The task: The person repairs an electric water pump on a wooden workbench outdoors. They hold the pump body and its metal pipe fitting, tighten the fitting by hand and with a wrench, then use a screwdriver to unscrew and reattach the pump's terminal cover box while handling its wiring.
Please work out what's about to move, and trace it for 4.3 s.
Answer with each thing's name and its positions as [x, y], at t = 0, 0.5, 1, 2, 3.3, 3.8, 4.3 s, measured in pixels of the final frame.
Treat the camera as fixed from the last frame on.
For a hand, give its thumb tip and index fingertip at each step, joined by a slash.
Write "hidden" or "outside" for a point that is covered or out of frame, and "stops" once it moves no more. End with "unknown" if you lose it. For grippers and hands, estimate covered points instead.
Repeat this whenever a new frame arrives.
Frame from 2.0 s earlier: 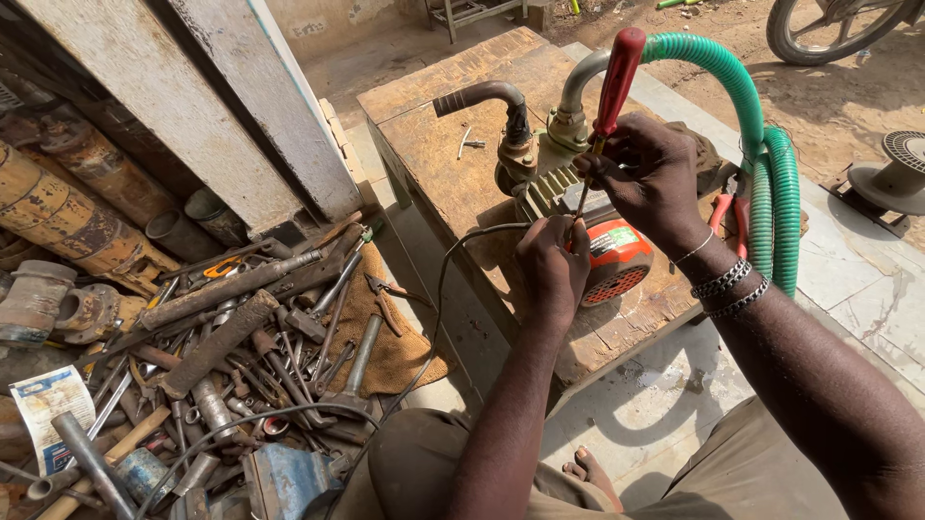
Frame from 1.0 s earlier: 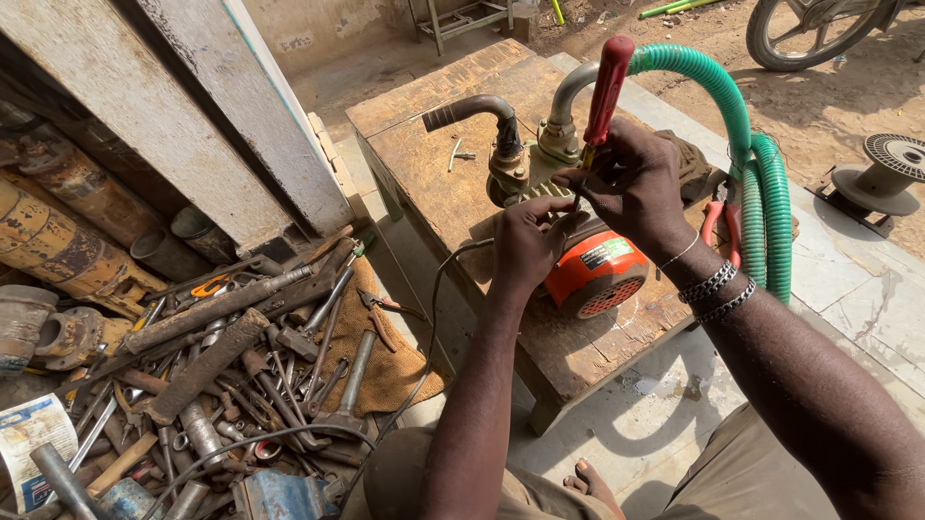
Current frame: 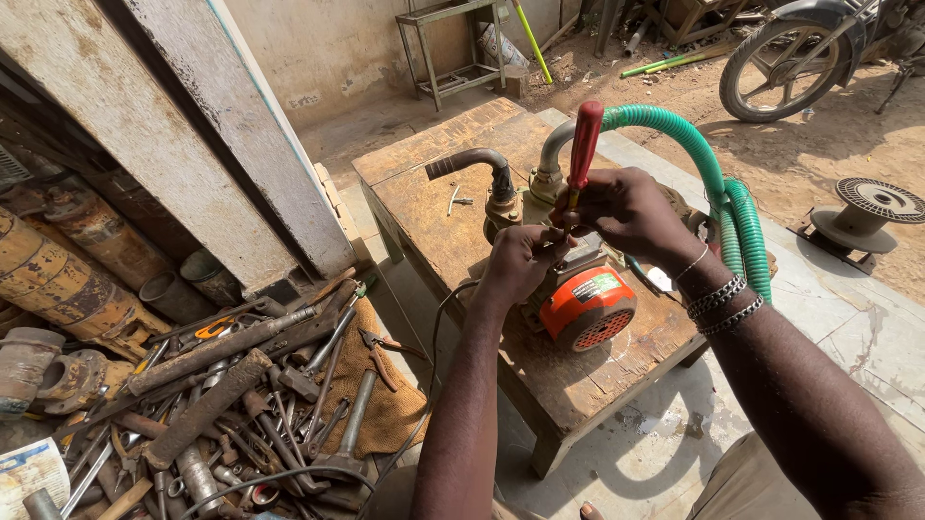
left hand: [570, 243]/[571, 242] [577, 241]/[573, 241] [575, 222]/[576, 236] [574, 223]/[570, 252] [573, 213]/[568, 247] stops
right hand: [568, 219]/[559, 203] [598, 166]/[591, 91] [563, 127]/[563, 108] [573, 130]/[589, 119] unknown

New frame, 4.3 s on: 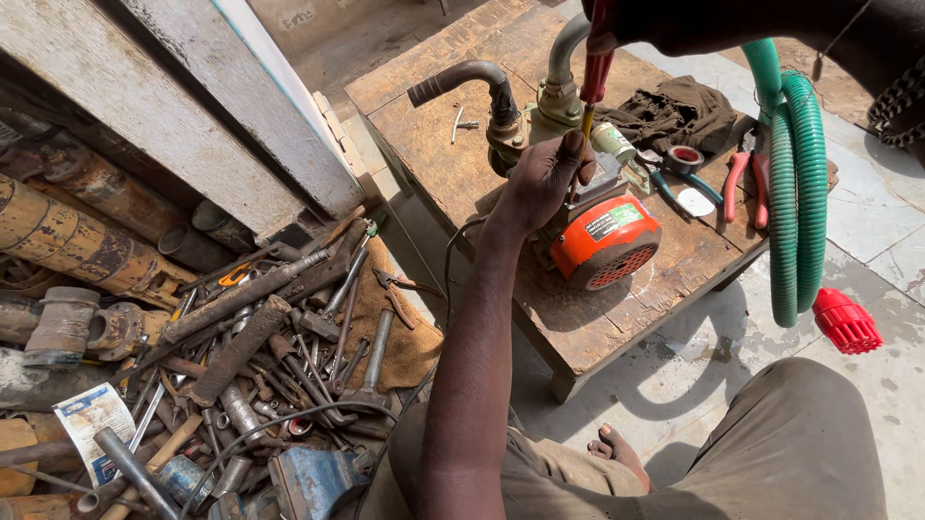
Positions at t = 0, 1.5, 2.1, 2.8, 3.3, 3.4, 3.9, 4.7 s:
red-handled screwdriver: [591, 98] [690, 239] [686, 239] [689, 240] [692, 236] [695, 233] stops
left hand: [575, 135]/[583, 175] [609, 136]/[614, 124] [607, 144]/[612, 133] [600, 149]/[608, 145] stops
right hand: [577, 40]/[600, 25] [666, 214]/[662, 201] [659, 232]/[664, 215] [661, 225]/[664, 211] [665, 220]/[669, 201] [665, 216]/[670, 199] [669, 208]/[675, 193] [670, 208]/[675, 193]

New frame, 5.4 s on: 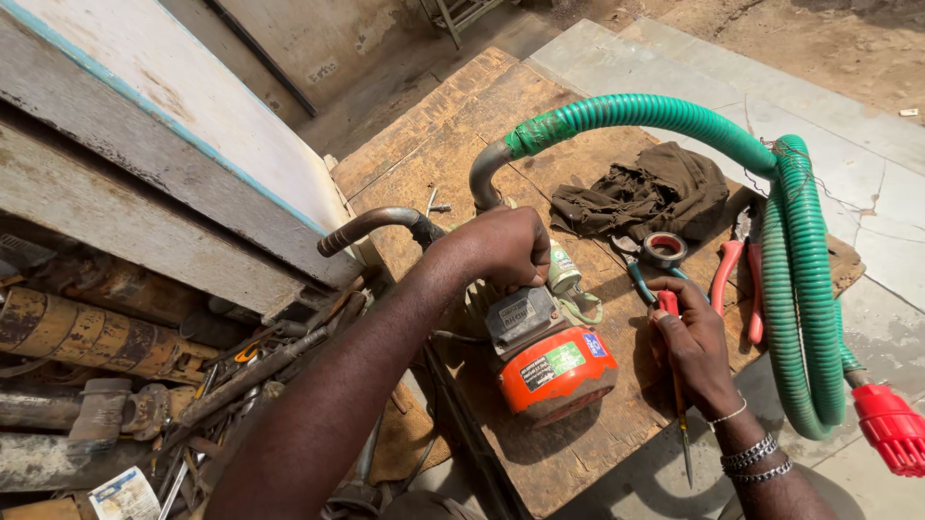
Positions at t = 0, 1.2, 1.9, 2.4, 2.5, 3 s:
red-handled screwdriver: [675, 368] [476, 251] [460, 257] [571, 243] [625, 285] [685, 369]
right hand: [658, 313]/[651, 290] [492, 150]/[470, 121] [468, 193]/[457, 156] [554, 193]/[543, 161] [586, 227]/[585, 206] [658, 337]/[650, 322]

